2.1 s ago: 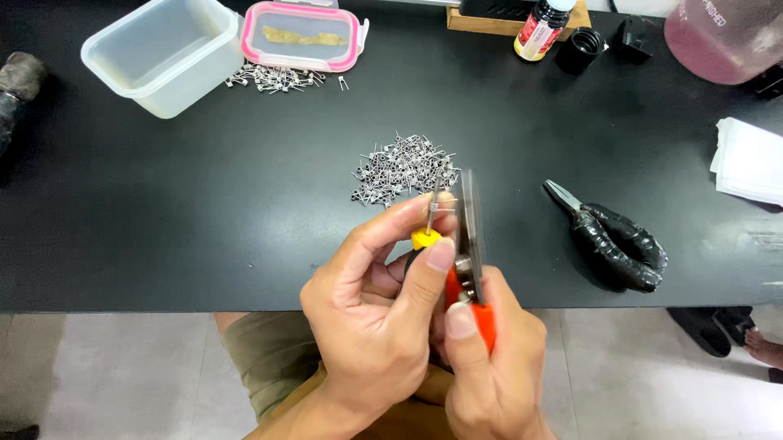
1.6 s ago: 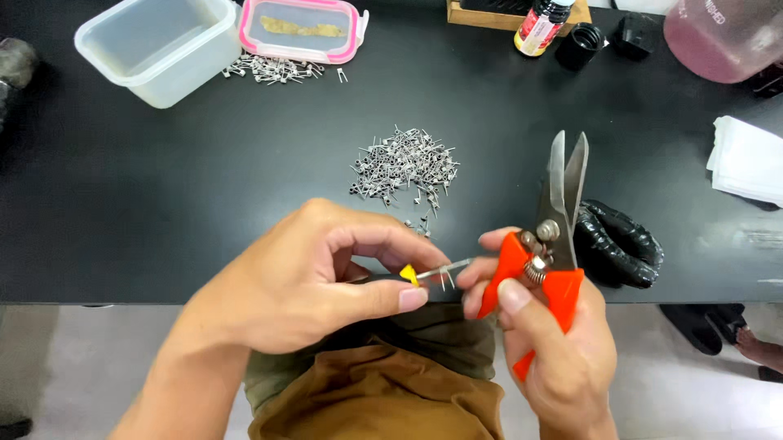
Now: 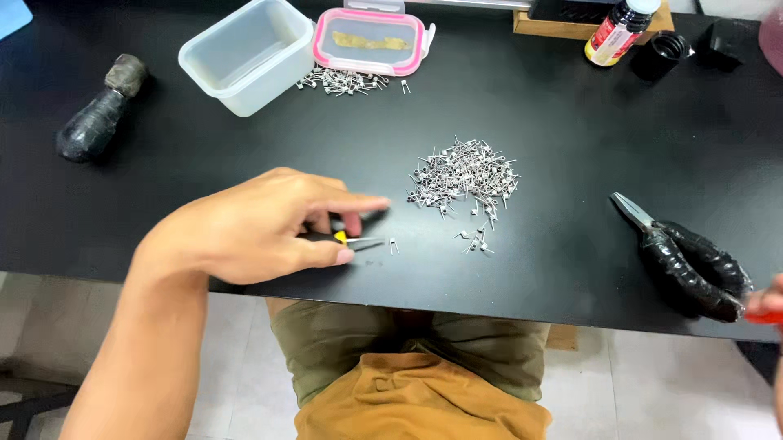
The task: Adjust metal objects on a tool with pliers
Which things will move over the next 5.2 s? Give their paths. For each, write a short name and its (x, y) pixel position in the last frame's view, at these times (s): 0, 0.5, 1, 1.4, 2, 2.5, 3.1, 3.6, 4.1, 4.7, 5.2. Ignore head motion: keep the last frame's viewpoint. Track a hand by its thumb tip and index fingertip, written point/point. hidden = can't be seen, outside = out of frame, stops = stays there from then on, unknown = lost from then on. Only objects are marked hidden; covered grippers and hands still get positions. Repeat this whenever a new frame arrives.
small screwdriver with black and yellow handle: (339, 237) (363, 218) (317, 185) (419, 250) (454, 263) (481, 293) (459, 268) (461, 238) (460, 245) (454, 252) (457, 260)
pliers with black taped handles: (679, 257) (679, 257) (679, 257) (679, 257) (679, 257) (679, 257) (679, 257) (556, 280) (551, 288) (571, 302) (573, 300)
small metal wire coil: hidden hidden hidden (478, 246) (522, 246) (526, 270) (494, 253) (494, 205) (492, 211) (487, 226) (494, 243)
left hand: (347, 255)/(386, 214) (398, 292)/(388, 211) (351, 205)/(348, 172) (429, 267)/(454, 244) (469, 284)/(483, 267) (500, 312)/(514, 303) (474, 284)/(504, 253) (479, 256)/(504, 198) (477, 265)/(500, 202) (469, 270)/(488, 213) (468, 279)/(499, 242)

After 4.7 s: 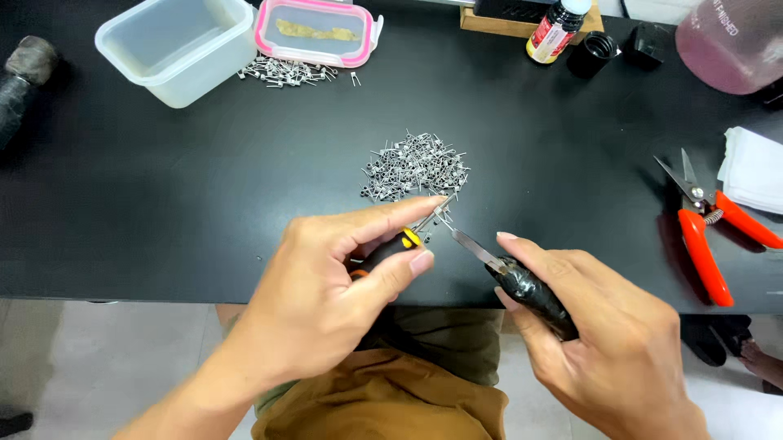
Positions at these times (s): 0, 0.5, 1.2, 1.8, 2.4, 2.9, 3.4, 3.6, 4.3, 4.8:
small screwdriver with black and yellow handle: (407, 241) (411, 248) (408, 249) (406, 257) (401, 278) (355, 267) (369, 272) (353, 274) hidden hidden
pliers with black taped handles: (520, 284) (522, 282) (526, 289) (525, 291) (527, 291) (527, 300) (521, 326) (533, 331) (540, 349) (540, 354)
small metal wire coil: (439, 213) (446, 229) (441, 228) (438, 238) (431, 253) (430, 251) (429, 247) (421, 255) (425, 356) (429, 352)
left hand: (422, 258)/(440, 200) (421, 266)/(451, 228) (426, 269)/(443, 221) (429, 276)/(443, 224) (422, 253)/(427, 268) (418, 255)/(425, 260) (413, 245)/(424, 247) (406, 255)/(416, 252) (425, 343)/(420, 334) (426, 334)/(421, 330)
right hand: (508, 283)/(504, 243) (509, 282)/(498, 243) (509, 296)/(499, 251) (515, 300)/(500, 249) (525, 295)/(503, 250) (521, 301)/(502, 257) (505, 338)/(494, 278) (529, 358)/(505, 263) (494, 330)/(479, 305) (512, 334)/(480, 305)

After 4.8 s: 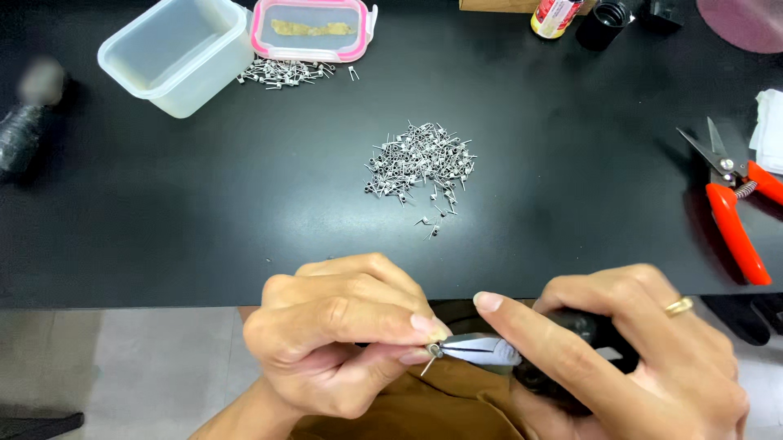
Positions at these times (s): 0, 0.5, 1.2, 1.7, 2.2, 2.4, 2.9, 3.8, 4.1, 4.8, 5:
pliers with black taped handles: (553, 348) (554, 346) (579, 322) (569, 330) (566, 343) (557, 354) (556, 353) (551, 354) (551, 354) (560, 343) (556, 344)
small metal wire coil: (434, 351) (433, 347) (429, 359) (429, 350) (441, 340) (439, 343) (437, 340) (430, 368) (427, 363) (438, 349) (436, 345)
left hand: (432, 332)/(425, 328) (428, 319)/(424, 326) (416, 330)/(417, 337) (416, 329)/(413, 332) (433, 317)/(425, 323) (432, 319)/(425, 327) (430, 321)/(420, 324) (422, 356)/(416, 353) (429, 357)/(414, 348) (437, 336)/(426, 339) (435, 326)/(421, 332)
right hand: (525, 327)/(490, 298) (535, 324)/(489, 295) (560, 300)/(526, 265) (530, 303)/(510, 272) (542, 321)/(512, 280) (525, 332)/(500, 294) (532, 338)/(494, 295) (536, 328)/(476, 325) (525, 330)/(480, 314) (572, 328)/(498, 297) (544, 316)/(494, 297)

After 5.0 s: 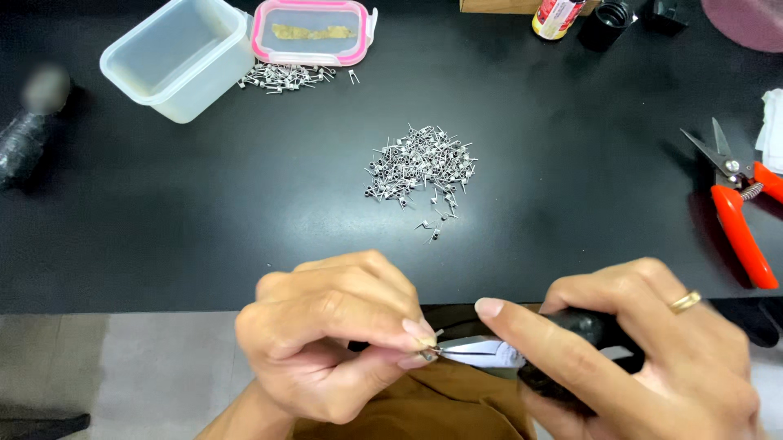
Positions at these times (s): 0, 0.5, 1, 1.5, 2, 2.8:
pliers with black taped handles: (554, 352) (559, 352) (552, 349) (554, 354) (564, 354) (572, 339)
small metal wire coil: (432, 353) (437, 358) (435, 353) (437, 356) (434, 360) (478, 323)
left hand: (431, 334)/(417, 341) (439, 343)/(424, 344) (435, 339)/(424, 343) (436, 341)/(426, 345) (438, 349)/(421, 350) (469, 327)/(465, 324)
right hand: (543, 322)/(491, 304) (568, 334)/(498, 302) (568, 334)/(492, 303) (555, 332)/(492, 308) (569, 323)/(502, 308) (502, 327)/(526, 291)

